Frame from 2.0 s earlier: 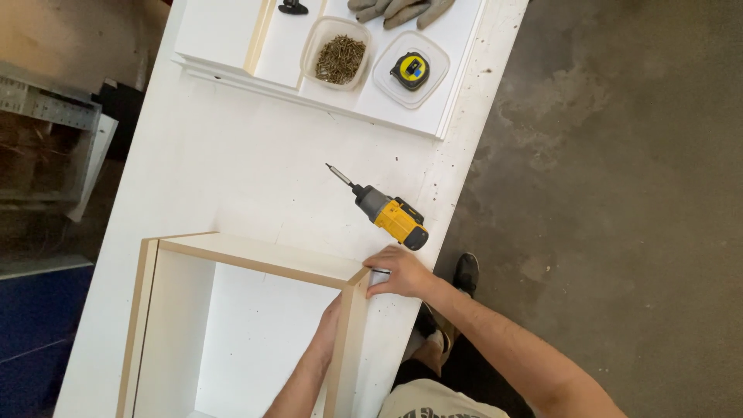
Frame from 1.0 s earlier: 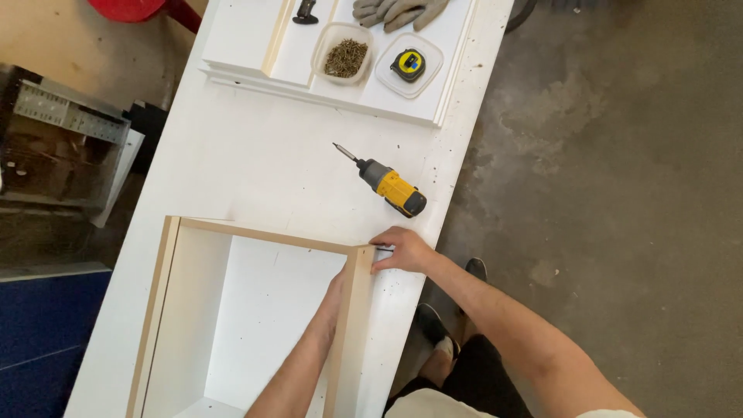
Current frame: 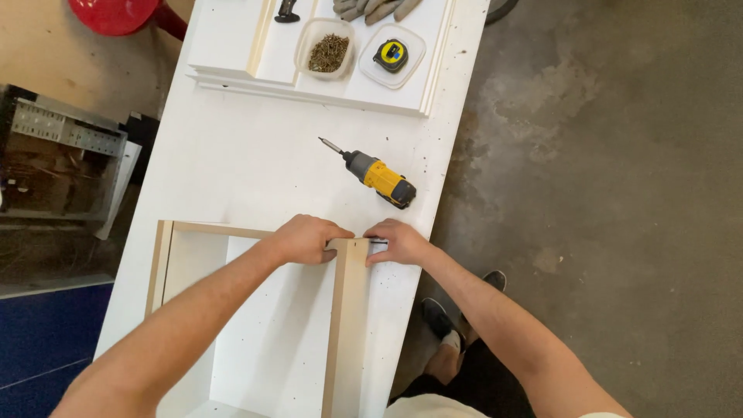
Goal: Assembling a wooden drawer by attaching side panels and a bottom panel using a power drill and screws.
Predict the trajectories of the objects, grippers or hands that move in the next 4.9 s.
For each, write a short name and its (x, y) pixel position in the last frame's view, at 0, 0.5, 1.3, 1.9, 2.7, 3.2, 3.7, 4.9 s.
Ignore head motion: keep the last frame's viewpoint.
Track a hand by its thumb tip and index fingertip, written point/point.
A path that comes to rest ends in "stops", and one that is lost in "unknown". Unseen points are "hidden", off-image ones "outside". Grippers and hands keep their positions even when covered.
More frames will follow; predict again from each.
white wooden drawer: (253, 327) (250, 317) (255, 316) (256, 316) (255, 314) (255, 305) (254, 301) (252, 325)
yellow and black cordless drill: (381, 179) (381, 179) (465, 257) (467, 255) (463, 246) (453, 234) (443, 232) (430, 239)
right hand: (365, 267)/(364, 239) (393, 213)/(413, 186) (442, 268)/(450, 279) (439, 269)/(449, 283) (438, 267)/(449, 278) (431, 265)/(439, 275) (424, 269)/(439, 281) (426, 241)/(429, 225)

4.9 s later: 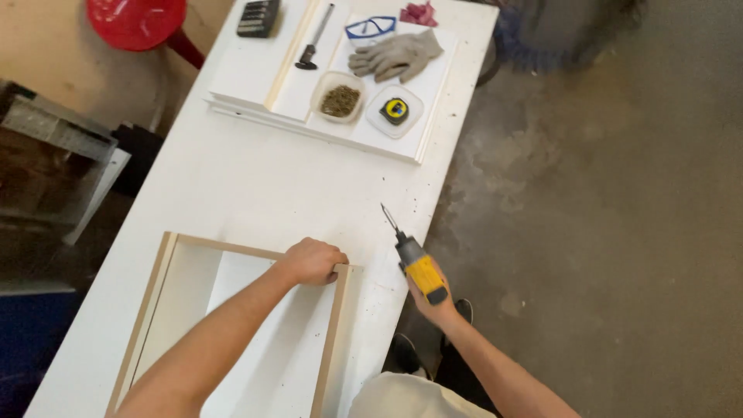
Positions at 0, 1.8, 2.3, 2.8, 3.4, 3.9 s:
white wooden drawer: (238, 343) (232, 382) (244, 378) (267, 346) (250, 354) (228, 321)
yellow and black cordless drill: (423, 272) (294, 259) stops
left hand: (330, 272)/(340, 271) outside outside unknown

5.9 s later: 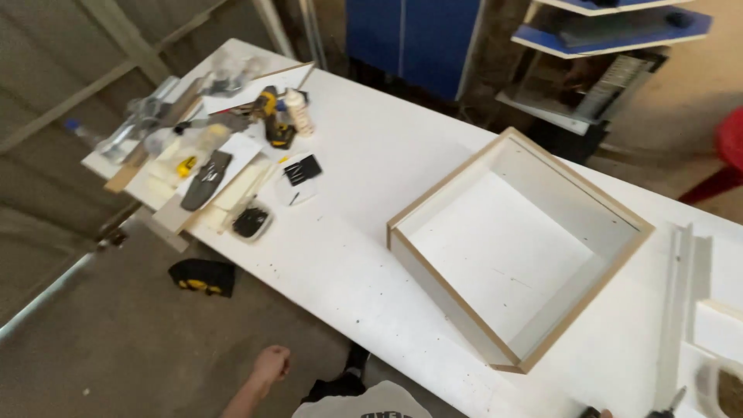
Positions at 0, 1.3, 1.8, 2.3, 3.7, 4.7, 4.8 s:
yellow and black cordless drill: hidden hidden (401, 414) outside hidden (598, 408) (598, 408)
black screw: hidden hidden (383, 267) (445, 326) hidden (642, 343) (642, 343)
black screw: hidden hidden hidden hidden hidden (292, 193) (321, 222)
left hand: (284, 348)/(291, 353) (250, 206)/(249, 206) (382, 272)/(384, 270) (449, 332)/(447, 323) (246, 226)/(249, 229) (292, 202)/(295, 202) (352, 231)/(355, 228)

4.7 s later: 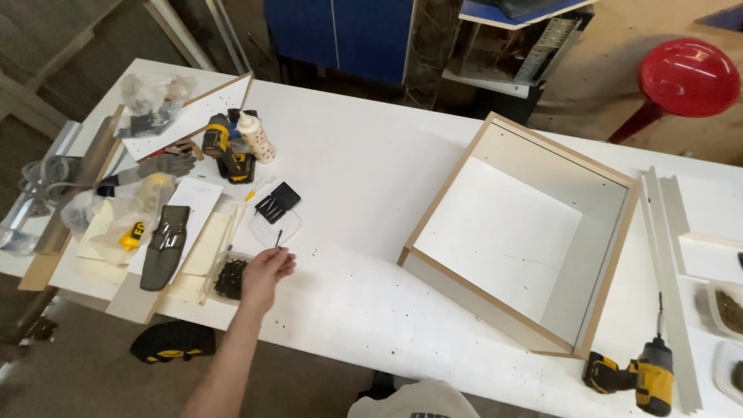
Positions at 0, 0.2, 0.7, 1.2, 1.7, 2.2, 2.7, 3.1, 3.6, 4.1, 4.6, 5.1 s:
white wooden drawer: (522, 235) (522, 235) (522, 235) (525, 229) (512, 226) (512, 223) stops
yellow and black cordless drill: (646, 376) (646, 376) (646, 376) (646, 376) (646, 376) (650, 394) outside outside (652, 415) (650, 411) (643, 407) (645, 406)
black screw: (661, 301) (661, 301) (661, 301) (661, 301) (661, 301) (640, 305) (585, 367) (586, 364) (596, 364) (601, 362) (600, 362) hidden
black screw: (279, 239) (326, 265) (544, 386) (618, 396) (626, 377) stops
left hand: (285, 252)/(286, 249) (374, 273)/(374, 268) (556, 395)/(558, 394) (571, 360)/(607, 332) (548, 356)/(562, 337) (546, 356)/(564, 337) (544, 353)/(559, 337) (542, 354)/(553, 334) (540, 352)/(555, 337) (539, 351)/(558, 338) stops
right hand: (518, 400)/(518, 401) (508, 407)/(505, 408) (571, 403)/(572, 395) (641, 414)/(640, 410) (620, 402)/(653, 383) (616, 376)/(616, 373) outside outside (615, 413)/outside (612, 409)/outside (607, 407)/outside (607, 401)/outside

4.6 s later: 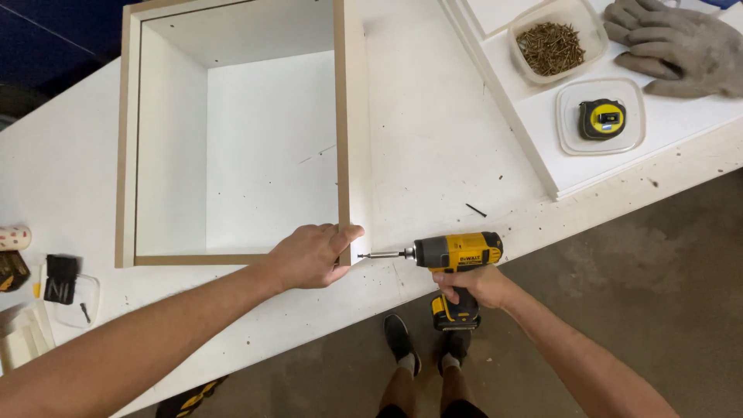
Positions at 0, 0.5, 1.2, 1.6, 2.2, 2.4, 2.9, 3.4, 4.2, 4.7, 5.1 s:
white wooden drawer: (240, 130) (237, 130) (225, 149) (229, 161) (205, 162) (217, 152) (109, 159) outside outside outside outside
yellow and black cordless drill: (457, 257) (453, 257) (499, 252) (524, 189) stops
black screw: (476, 210) (476, 210) (476, 210) (476, 210) (467, 216) (464, 219) (466, 227) (458, 236) (150, 177) (187, 142) (198, 136)
left hand: (344, 264)/(357, 236) (343, 264)/(359, 230) (357, 270)/(332, 197) (358, 277)/(337, 199) (360, 269)/(341, 196) (353, 255)/(317, 251) (294, 220)/(242, 206) (230, 15)/outside outside (220, 2)/outside (174, 225)/(181, 198)
right hand: (431, 275)/(450, 295) (423, 273)/(438, 287) (474, 248)/(481, 242) (494, 190)/(508, 183) (465, 232)/(474, 218) (471, 224)/(469, 230) (474, 229)/(473, 235) (467, 237)/(466, 241) (246, 180)/(234, 168) (264, 144)/(261, 97) (455, 271)/(492, 287)

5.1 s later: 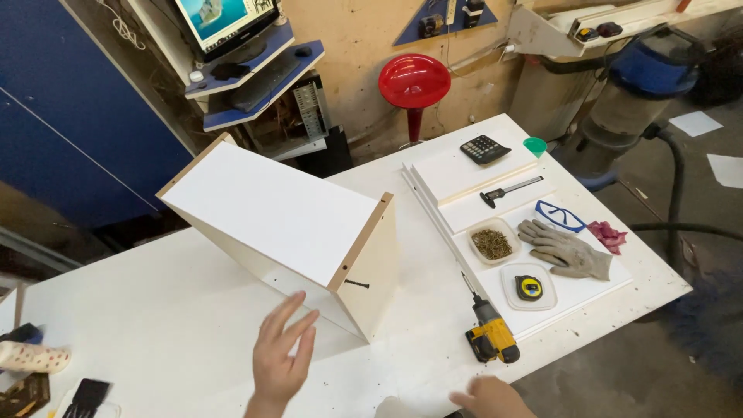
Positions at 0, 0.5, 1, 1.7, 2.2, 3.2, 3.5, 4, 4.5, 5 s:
white wooden drawer: (284, 236) (284, 236) (284, 236) (295, 251) (293, 253) (289, 249) (289, 247) (287, 246) (284, 250) (283, 255)
yellow and black cordless drill: (492, 333) (486, 323) (487, 346) (483, 324) (482, 336) (480, 332) (477, 329) (466, 325) (463, 323) (457, 327)
left hand: (308, 329)/(316, 314) (416, 349)/(420, 359) (412, 313)/(423, 314) (346, 273)/(324, 307) (355, 282)/(356, 320) (338, 279)/(316, 291) (338, 275)/(317, 288) (338, 275)/(313, 287) (341, 277)/(315, 291) (340, 278)/(319, 291)
right hand: (449, 395)/(478, 408) (471, 327)/(477, 326) (452, 355)/(466, 366) (451, 330)/(467, 347) (450, 338)/(477, 322) (453, 329)/(471, 303) (442, 331)/(457, 318) (435, 328)/(450, 326) (430, 324)/(445, 337) (422, 325)/(439, 335)

